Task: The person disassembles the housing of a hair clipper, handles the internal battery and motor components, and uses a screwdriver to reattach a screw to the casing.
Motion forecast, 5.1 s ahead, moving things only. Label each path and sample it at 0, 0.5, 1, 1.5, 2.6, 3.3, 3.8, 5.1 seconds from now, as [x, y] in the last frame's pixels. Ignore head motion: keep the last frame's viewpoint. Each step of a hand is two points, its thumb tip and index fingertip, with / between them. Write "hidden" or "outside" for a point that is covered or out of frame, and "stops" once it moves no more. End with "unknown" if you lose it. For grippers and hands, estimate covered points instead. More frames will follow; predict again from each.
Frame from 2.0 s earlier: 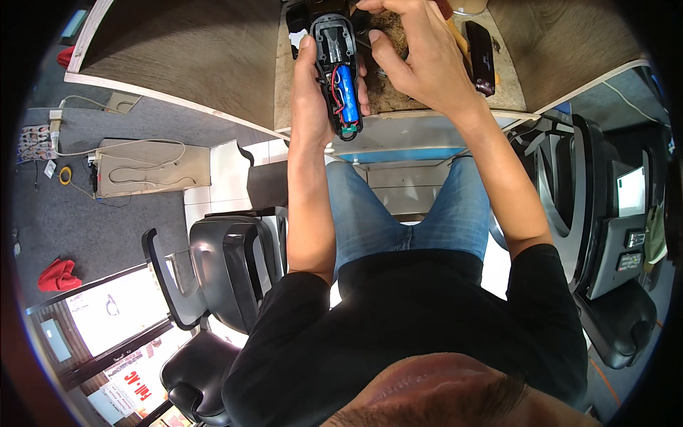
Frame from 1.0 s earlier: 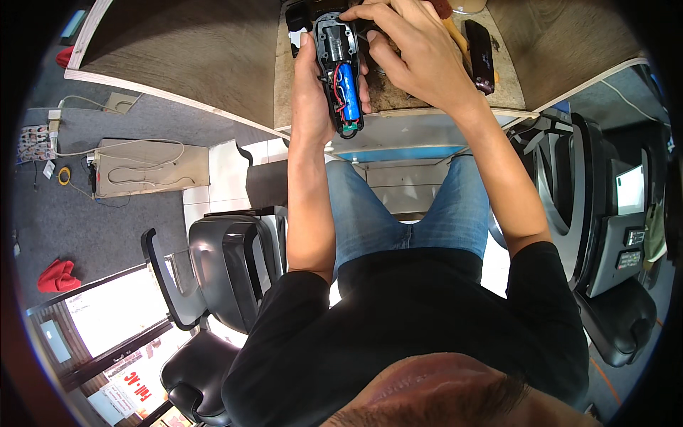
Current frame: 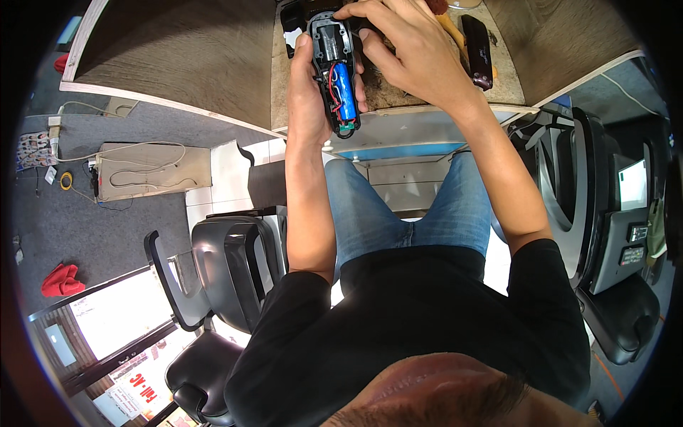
open black hair clipper with blue battery: [336, 75] [336, 74] [336, 75] [336, 75] [331, 73] [334, 175] [340, 173] [340, 175]
right hand: [373, 34]/[352, 12] [372, 34]/[354, 12] [369, 35]/[354, 12] [369, 35]/[352, 11] outside [435, 57]/[432, 46] [402, 56]/[401, 47] [316, 63]/[316, 57]

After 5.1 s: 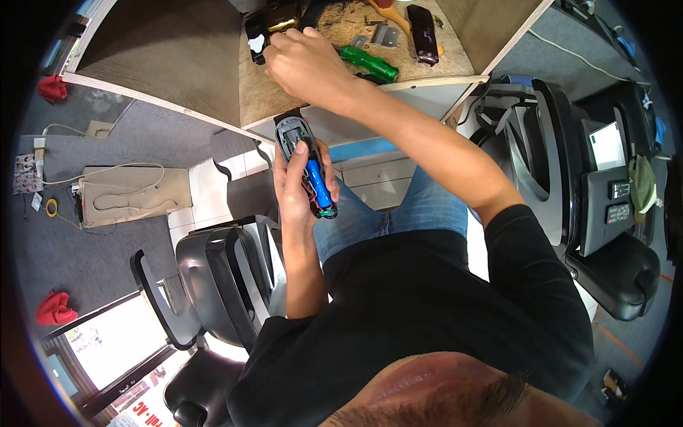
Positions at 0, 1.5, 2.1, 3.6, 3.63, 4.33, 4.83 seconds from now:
open black hair clipper with blue battery: [307, 165] [315, 71] [315, 72] [314, 75] stops
left hand: [301, 143]/[306, 124] [328, 53]/[324, 39] [326, 56]/[321, 35] [327, 44]/[326, 41] [327, 44]/[327, 42] [316, 45]/[322, 40] [320, 46]/[323, 39]
right hand: [277, 67]/[277, 62] [389, 16]/[398, 15] [336, 40]/[344, 34] [324, 37]/[341, 33] [324, 37]/[341, 32] [323, 37]/[331, 37] [326, 39]/[335, 37]

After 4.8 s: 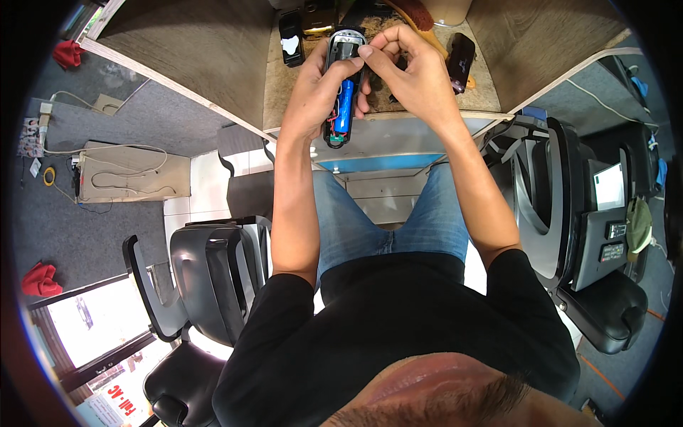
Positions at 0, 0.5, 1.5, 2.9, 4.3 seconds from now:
green-handled screwdriver: [387, 78] [387, 78] [390, 73] [457, 93] [432, 68]
right hand: [364, 52]/[373, 52] [365, 58]/[372, 57] [397, 81]/[403, 64] [478, 112]/[477, 89] [463, 73]/[468, 52]

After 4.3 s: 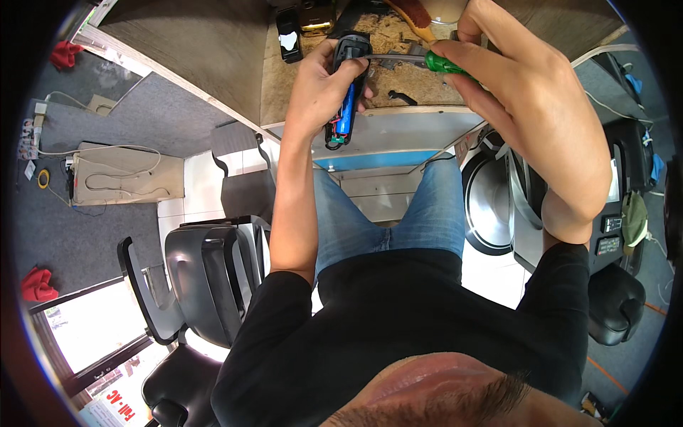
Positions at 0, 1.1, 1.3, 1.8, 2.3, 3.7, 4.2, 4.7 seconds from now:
green-handled screwdriver: [435, 61] [434, 58] [431, 59] [432, 61] [435, 69] [444, 72] [435, 70] [436, 67]
right hand: [462, 67]/[468, 47] [460, 68]/[464, 42] [466, 86]/[459, 54] [456, 80]/[458, 53] [470, 94]/[485, 65] [485, 93]/[504, 67] [467, 97]/[489, 57] [463, 93]/[495, 56]

